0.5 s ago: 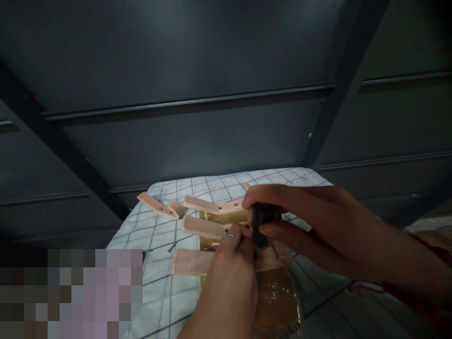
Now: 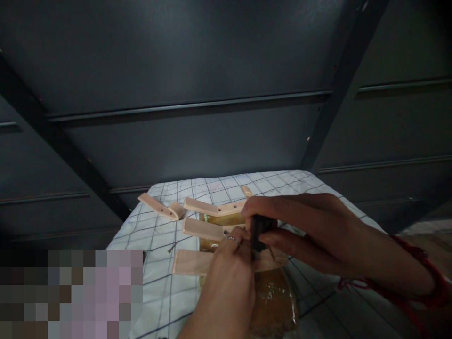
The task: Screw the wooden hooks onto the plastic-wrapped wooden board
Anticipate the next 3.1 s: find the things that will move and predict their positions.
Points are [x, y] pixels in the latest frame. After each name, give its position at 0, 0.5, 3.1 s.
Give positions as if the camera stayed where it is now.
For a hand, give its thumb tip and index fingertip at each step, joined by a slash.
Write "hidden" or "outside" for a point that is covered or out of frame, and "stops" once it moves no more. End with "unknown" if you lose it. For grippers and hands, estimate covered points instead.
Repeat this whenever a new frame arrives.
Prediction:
left hand: [245, 256]/[260, 232] [250, 255]/[260, 252] [289, 324]/[259, 268]
right hand: [259, 234]/[234, 216] [260, 239]/[234, 223] [247, 238]/[241, 215]

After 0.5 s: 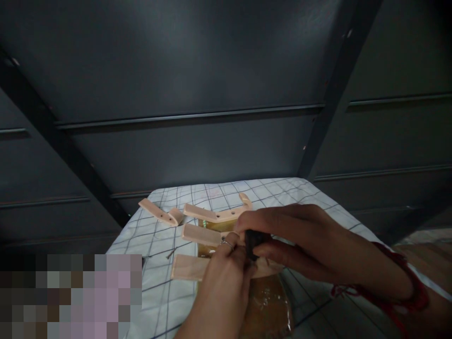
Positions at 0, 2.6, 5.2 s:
black-handled screwdriver: [253, 245] [255, 236] [253, 233]
small metal screw: hidden [247, 268] [244, 256]
left hand: [247, 260]/[257, 258] [284, 329]/[256, 273] unknown
right hand: [255, 242]/[231, 228] [243, 242]/[237, 220] [252, 236]/[242, 219]

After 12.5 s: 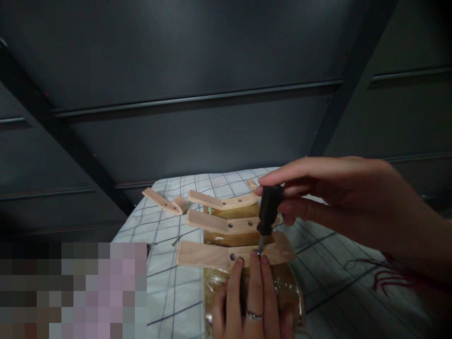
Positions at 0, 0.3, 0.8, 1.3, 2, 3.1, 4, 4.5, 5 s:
black-handled screwdriver: [267, 216] [266, 214] [265, 214] [258, 205] [256, 191] [255, 183] [260, 185] [255, 185] [257, 184]
small metal screw: [258, 253] [260, 252] [257, 249] [254, 244] [254, 223] hidden hidden hidden [242, 218]
left hand: [276, 299]/[263, 261] [277, 299]/[263, 261] [278, 288]/[261, 254] [243, 290]/[240, 250] [224, 266]/[244, 246] [246, 222]/[245, 199] [247, 222]/[239, 191] [245, 225]/[243, 192] [253, 226]/[240, 211]
right hand: [277, 204]/[259, 192] [266, 211]/[256, 195] [257, 219]/[259, 196] [260, 195]/[244, 179] [259, 185]/[244, 172] [255, 180]/[251, 159] [253, 183]/[262, 176] [259, 182]/[249, 160] [260, 181]/[267, 168]

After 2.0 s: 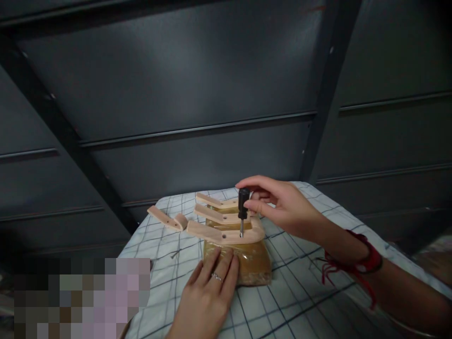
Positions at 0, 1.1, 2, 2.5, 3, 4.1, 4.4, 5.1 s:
small metal screw: [242, 235] hidden hidden hidden [232, 231] stops
left hand: [221, 279]/[240, 260] [241, 237]/[240, 215] [242, 237]/[234, 207] [240, 239]/[238, 209] [247, 240]/[236, 226] stops
right hand: [245, 203]/[233, 192] [242, 199]/[239, 182] [240, 202]/[247, 195] [245, 201]/[237, 183] [245, 200]/[250, 189] [248, 196]/[249, 183] [246, 197]/[249, 190] [252, 201]/[242, 189]

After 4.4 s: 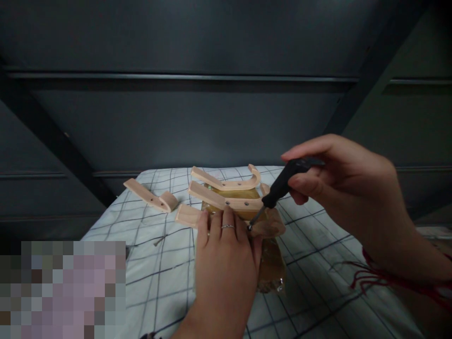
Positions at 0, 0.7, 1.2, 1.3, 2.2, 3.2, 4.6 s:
black-handled screwdriver: [277, 189] [273, 191] [274, 190] [274, 191] [273, 192] [263, 192] [269, 193]
right hand: [279, 179]/[284, 168] [288, 187]/[278, 165] [277, 182]/[283, 164] [275, 182]/[275, 169] [269, 192]/[283, 171] [265, 191]/[254, 162] [254, 206]/[258, 162]

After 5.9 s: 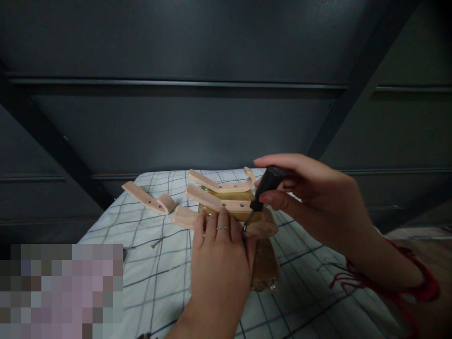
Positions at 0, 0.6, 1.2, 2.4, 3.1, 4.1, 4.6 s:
right hand: [255, 192]/[249, 171] [263, 192]/[247, 170] [258, 197]/[263, 175] [251, 199]/[267, 200] [256, 192]/[249, 169] [261, 191]/[246, 173] [251, 203]/[262, 173]

